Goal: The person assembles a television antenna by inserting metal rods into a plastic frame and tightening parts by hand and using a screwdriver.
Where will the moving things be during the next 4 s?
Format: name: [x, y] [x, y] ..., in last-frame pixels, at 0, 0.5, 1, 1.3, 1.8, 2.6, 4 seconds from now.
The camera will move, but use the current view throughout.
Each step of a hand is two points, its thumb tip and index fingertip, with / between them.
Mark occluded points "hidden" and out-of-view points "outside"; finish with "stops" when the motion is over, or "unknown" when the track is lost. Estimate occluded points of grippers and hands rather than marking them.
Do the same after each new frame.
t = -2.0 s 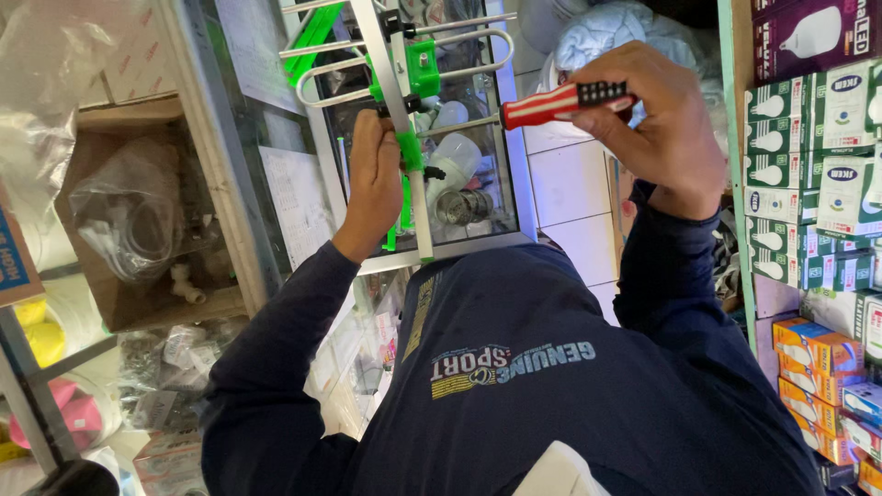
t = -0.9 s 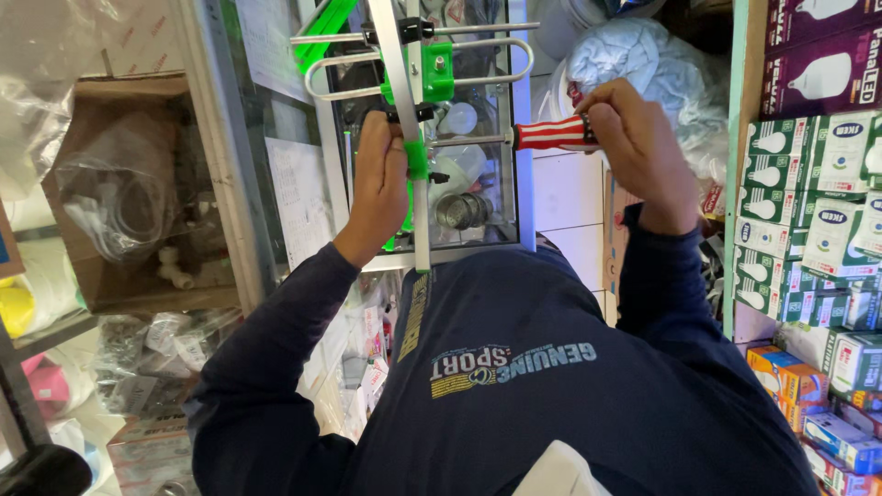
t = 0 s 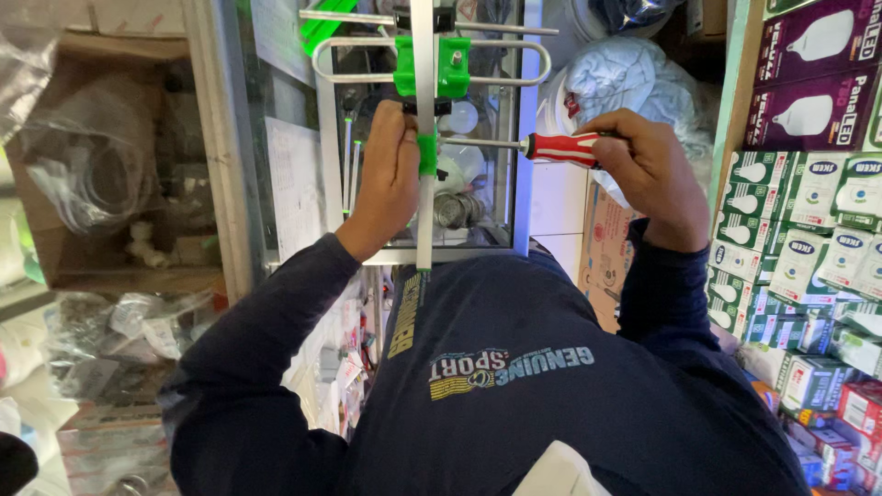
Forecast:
TV antenna with green plastic box: [425, 72] [436, 79] [434, 92] [435, 84] [428, 70] [441, 73] [435, 68]
stars-and-stripes screwdriver: [551, 149] [542, 147] [539, 158] [536, 152] [567, 149] [601, 159] [644, 214]
left hand: [409, 131]/[416, 132] [413, 132]/[413, 135] [411, 137]/[410, 140] [408, 131]/[411, 133] [409, 123]/[414, 127] [422, 125]/[430, 133] [417, 113]/[419, 123]
right hand: [598, 141]/[584, 131] [585, 163]/[579, 129] [584, 186]/[580, 142] [574, 172]/[571, 140] [596, 179]/[600, 133] [616, 159]/[626, 132] [621, 192]/[645, 172]

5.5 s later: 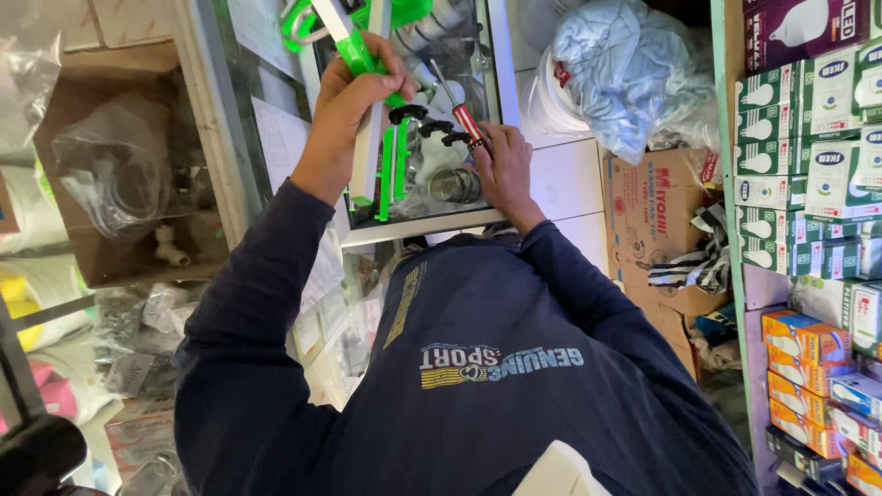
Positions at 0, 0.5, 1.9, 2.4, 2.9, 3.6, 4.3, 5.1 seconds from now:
TV antenna with green plastic box: [369, 30] outside outside outside outside [501, 45] [510, 88] [505, 58]
stars-and-stripes screwdriver: [463, 120] [510, 16] stops
left hand: [391, 82]/[387, 68] [376, 39]/[379, 30] [316, 26]/[313, 17] [357, 46]/outside [390, 140]/[417, 121] [535, 157]/[547, 125] [551, 178]/[549, 150] [530, 180]/[538, 147]
right hand: [478, 150]/[485, 124] [540, 120]/[530, 103] outside outside outside [594, 17]/outside [478, 116]/[476, 91] outside

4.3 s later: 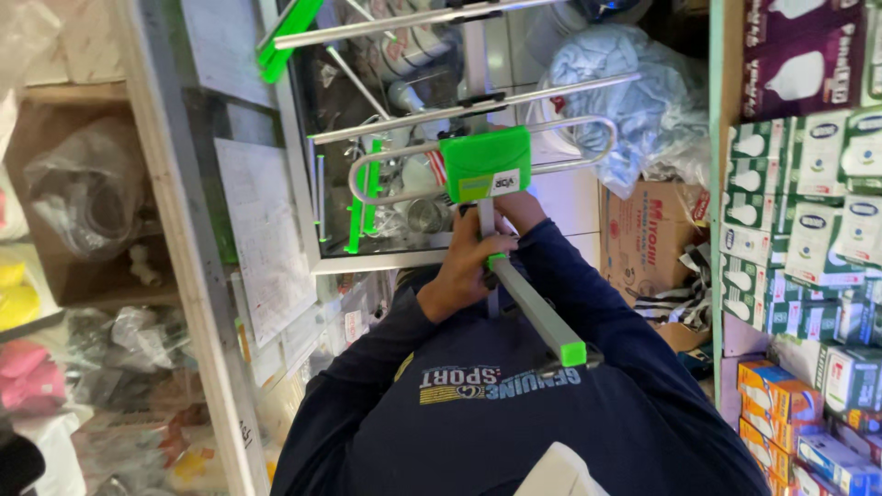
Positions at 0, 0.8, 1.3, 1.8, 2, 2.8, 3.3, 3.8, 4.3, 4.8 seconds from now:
TV antenna with green plastic box: [484, 158] [472, 150] [472, 153] [478, 154] [476, 154] [477, 138] [463, 126] [339, 151] [247, 228] [188, 260]
left hand: [515, 267]/[512, 246] [494, 266]/[501, 242] [503, 268]/[505, 242] [502, 264]/[505, 243] [502, 261]/[504, 244] [514, 266]/[506, 239] [495, 248]/[493, 226] [390, 237]/[389, 226] [283, 227]/[283, 215] [201, 221]/[227, 213]
right hand: [455, 170]/[455, 146] [656, 78]/[622, 53] [667, 93]/[609, 42] [627, 134]/[589, 117] [627, 131]/[587, 113] [527, 170]/[502, 147] [512, 177]/[487, 151] [484, 177]/[477, 151] [412, 196]/[405, 177] [411, 193]/[404, 181]

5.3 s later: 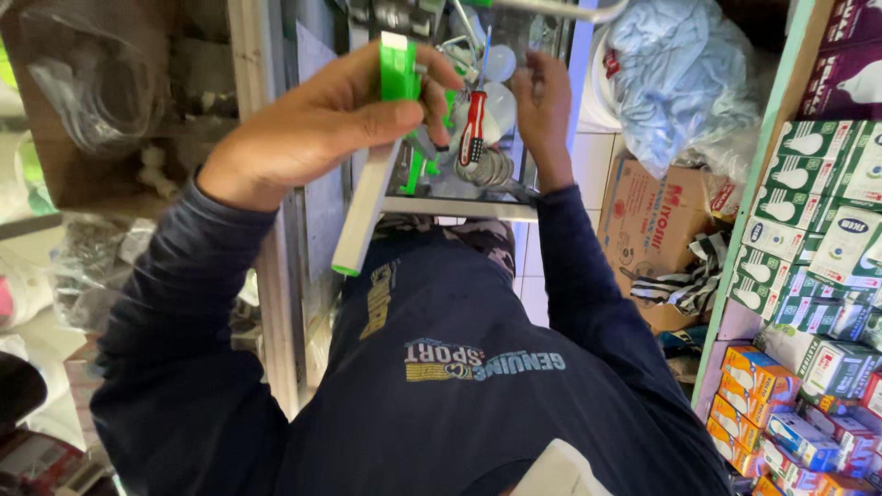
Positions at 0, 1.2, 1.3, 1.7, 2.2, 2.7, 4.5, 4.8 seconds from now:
TV antenna with green plastic box: [397, 62] outside outside [653, 23] [646, 82] [645, 71] [596, 59] [607, 68]
short metal rod with green tip: [466, 25] [653, 23] [664, 47] [735, 102] [757, 102] [753, 110] hidden outside
left hand: [417, 123]/[447, 92] [438, 132]/[465, 90] [463, 124]/[484, 83] [638, 159]/[640, 138] [669, 210]/[667, 181] [634, 218]/[622, 171] [526, 302]/[537, 247] [516, 318]/[532, 269]
right hand: [520, 71]/[529, 54] [663, 8]/[657, 0] [691, 33]/[672, 20] [755, 86]/[750, 27] [744, 88]/[737, 58] [735, 97]/[726, 75] unknown

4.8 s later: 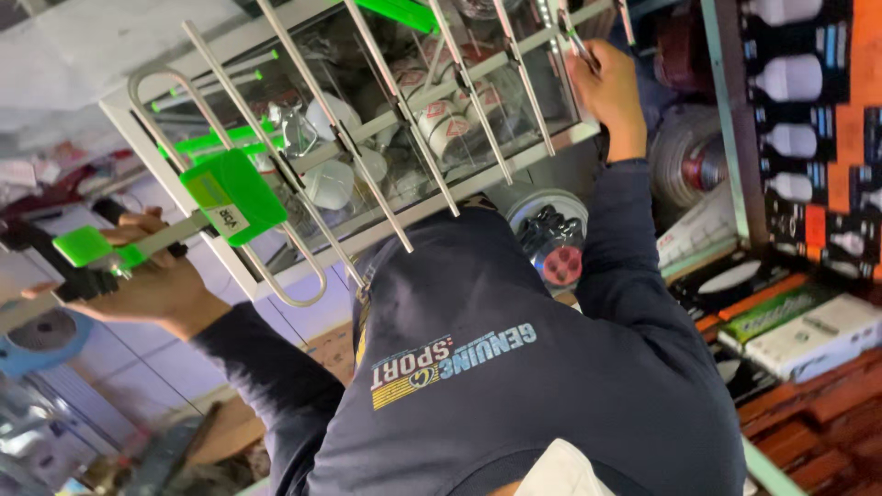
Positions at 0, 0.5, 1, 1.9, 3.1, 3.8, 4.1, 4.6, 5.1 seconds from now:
TV antenna with green plastic box: [351, 138] [333, 147] [312, 162] [339, 144] [407, 108] stops
short metal rod with green tip: [579, 44] [680, 90] [646, 111] [510, 96] [513, 55] [515, 65] [516, 76] [508, 55] [492, 43]
left hand: [41, 301]/[131, 260] [66, 244]/[131, 227] [94, 226]/[136, 211] [85, 265]/[117, 245] [477, 73]/[499, 29] [494, 69]/[513, 39] [504, 65]/[504, 54] [476, 32]/[481, 20] [482, 14]/[491, 23]
right hand: [573, 58]/[580, 58] [652, 81]/[653, 81] [624, 98]/[625, 98] [503, 95]/[509, 94] [517, 73]/[524, 67] [527, 83]/[528, 68] [539, 86]/[539, 78] [538, 85]/[540, 80] [497, 84]/[511, 83]

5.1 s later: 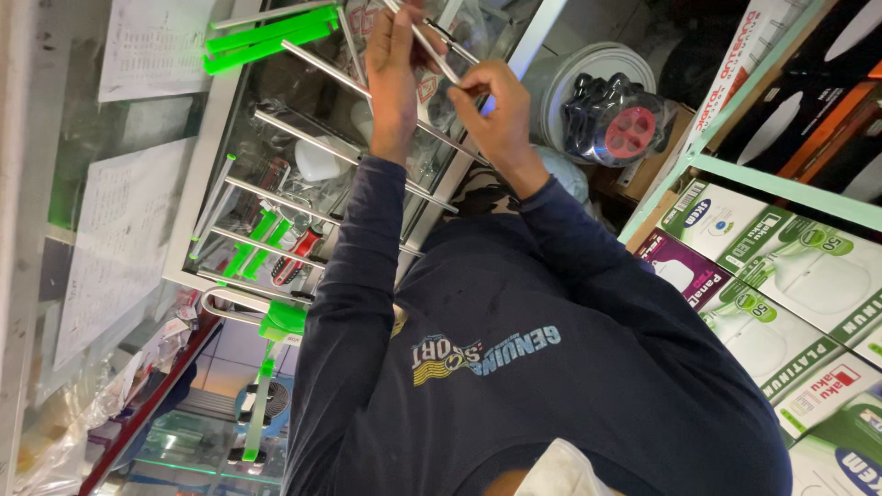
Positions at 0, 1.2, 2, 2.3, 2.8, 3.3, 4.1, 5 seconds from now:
short metal rod with green tip: [427, 45] [389, 42] [447, 140] [434, 160] [413, 193] [429, 186] [464, 85] [409, 45]
left hand: [400, 17]/[420, 15] [380, 18]/[393, 18] [436, 159]/[427, 134] [479, 205]/[483, 192] [511, 196]/[504, 189] [503, 169]/[501, 163] [461, 110]/[459, 93] [356, 31]/[363, 23]
right hand: [453, 91]/[467, 82] [426, 97]/[433, 87] [485, 134]/[483, 126] [507, 196]/[515, 181] [527, 192]/[520, 170] [507, 175]/[512, 166] [507, 81]/[493, 66] [472, 8]/outside

